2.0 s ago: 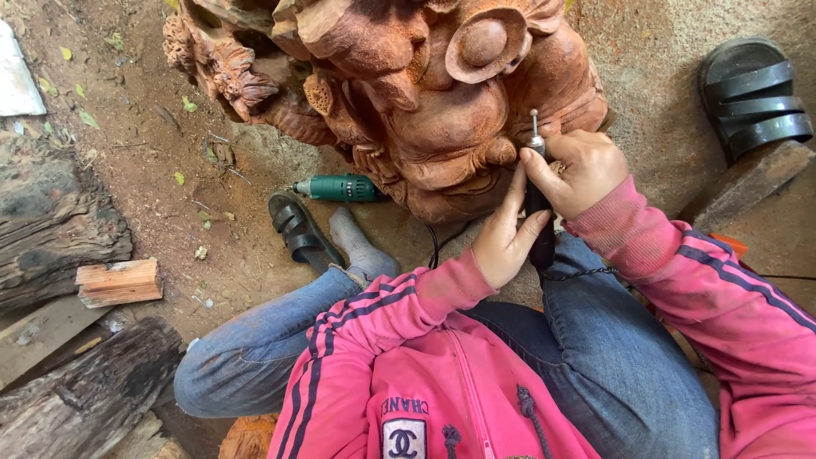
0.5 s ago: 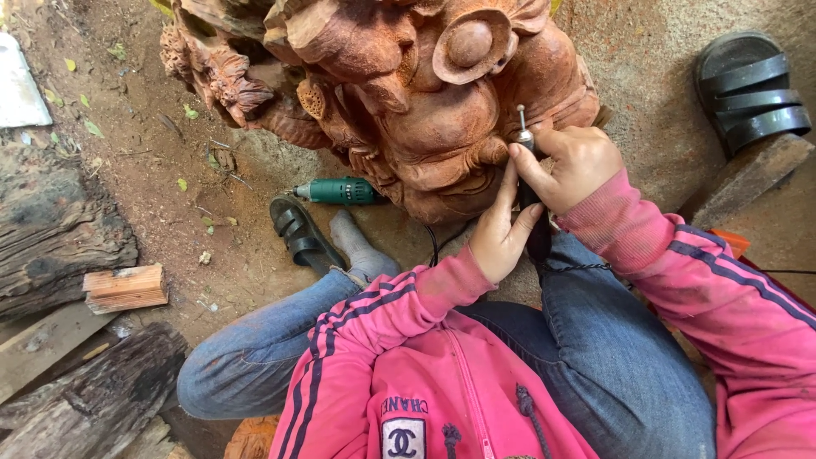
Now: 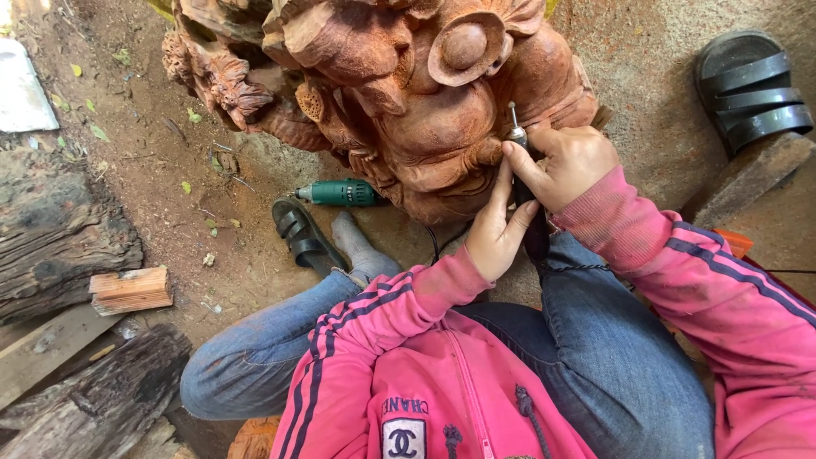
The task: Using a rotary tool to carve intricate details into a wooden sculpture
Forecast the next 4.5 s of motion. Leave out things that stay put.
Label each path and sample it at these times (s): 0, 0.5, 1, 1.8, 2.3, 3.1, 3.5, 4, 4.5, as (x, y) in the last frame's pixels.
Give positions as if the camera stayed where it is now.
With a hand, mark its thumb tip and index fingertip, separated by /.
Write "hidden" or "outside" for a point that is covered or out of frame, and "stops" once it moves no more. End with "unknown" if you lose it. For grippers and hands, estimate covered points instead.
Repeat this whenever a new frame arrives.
black rotary carving handpiece: (525, 193) (536, 194) (537, 195) (526, 220) (491, 292) (479, 256) (518, 230) (510, 209) (511, 207)
left hand: (530, 203)/(507, 152) (544, 206)/(522, 150) (543, 204)/(520, 150) (532, 238)/(510, 183) (491, 316)/(487, 265) (492, 261)/(489, 232) (535, 235)/(544, 210) (526, 222)/(533, 199) (524, 220)/(533, 200)
right hand: (509, 147)/(540, 164) (523, 147)/(545, 162) (521, 148)/(544, 163) (514, 185)/(540, 192) (500, 265)/(518, 278) (459, 230)/(475, 230) (478, 225)/(488, 216) (472, 203)/(486, 196) (475, 201)/(491, 195)

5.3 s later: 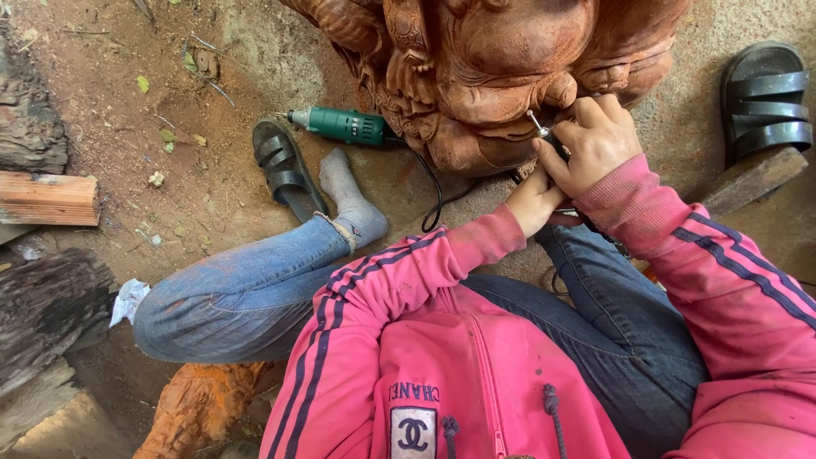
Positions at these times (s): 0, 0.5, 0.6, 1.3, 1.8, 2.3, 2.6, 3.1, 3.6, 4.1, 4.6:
black rotary carving handpiece: (567, 161) (569, 157) (568, 155) (567, 157) (560, 174) (527, 182) (522, 174) (507, 145) (511, 138) (508, 135) (506, 132)
left hand: (572, 184)/(572, 159) (573, 179)/(573, 154) (574, 178)/(575, 153) (573, 178)/(578, 155) (576, 203)/(577, 183) (543, 177)/(537, 161) (527, 177)/(536, 178) (514, 160)/(502, 123) (515, 153)/(509, 119) (513, 150)/(505, 115) (513, 146)/(503, 111)
right hand: (529, 139)/(561, 139) (531, 135)/(561, 135) (532, 135)/(560, 134) (533, 136)/(563, 137) (538, 155)/(557, 156) (517, 148)/(537, 157) (518, 146)/(527, 160) (521, 107)/(524, 123) (538, 98)/(541, 117) (532, 94)/(535, 115) (527, 91)/(531, 112)

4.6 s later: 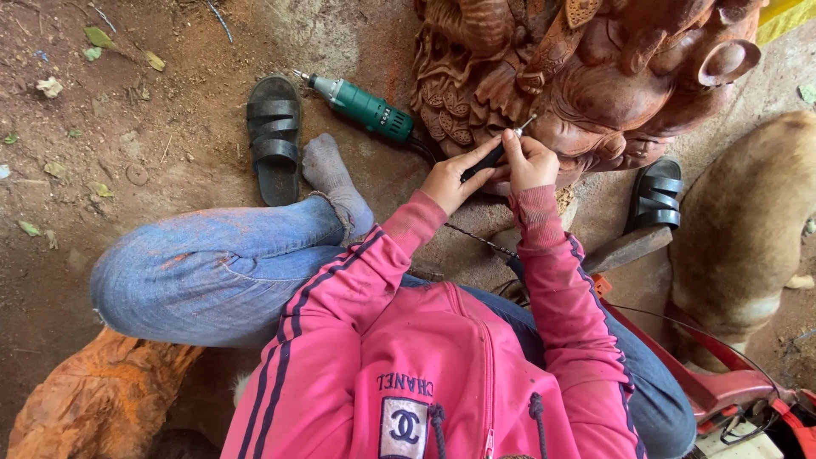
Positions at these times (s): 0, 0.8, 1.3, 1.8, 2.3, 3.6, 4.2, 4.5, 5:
black rotary carving handpiece: (486, 159) (489, 161) (494, 150) (488, 164) (491, 165) (476, 187) (459, 195) (450, 197) (449, 199)
left hand: (494, 174)/(499, 140) (494, 177)/(500, 142) (501, 166)/(507, 128) (495, 179)/(501, 143) (500, 181)/(506, 145) (482, 200)/(485, 167) (462, 200)/(468, 176) (452, 196)/(457, 172) (455, 194)/(458, 171)
right hand: (511, 132)/(504, 151) (512, 136)/(504, 156) (515, 131)/(505, 136) (506, 144)/(499, 152) (515, 145)/(507, 152) (486, 169)/(483, 175) (469, 174)/(466, 184) (461, 172)/(459, 181) (457, 166)/(455, 174)

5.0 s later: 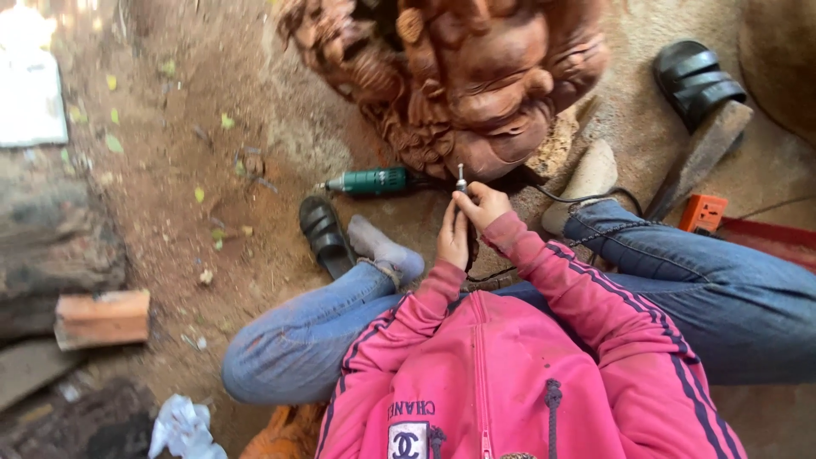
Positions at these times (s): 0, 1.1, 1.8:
black rotary carving handpiece: (467, 219) (792, 201) outside
right hand: (453, 195)/(461, 200) (780, 193)/(763, 188) outside

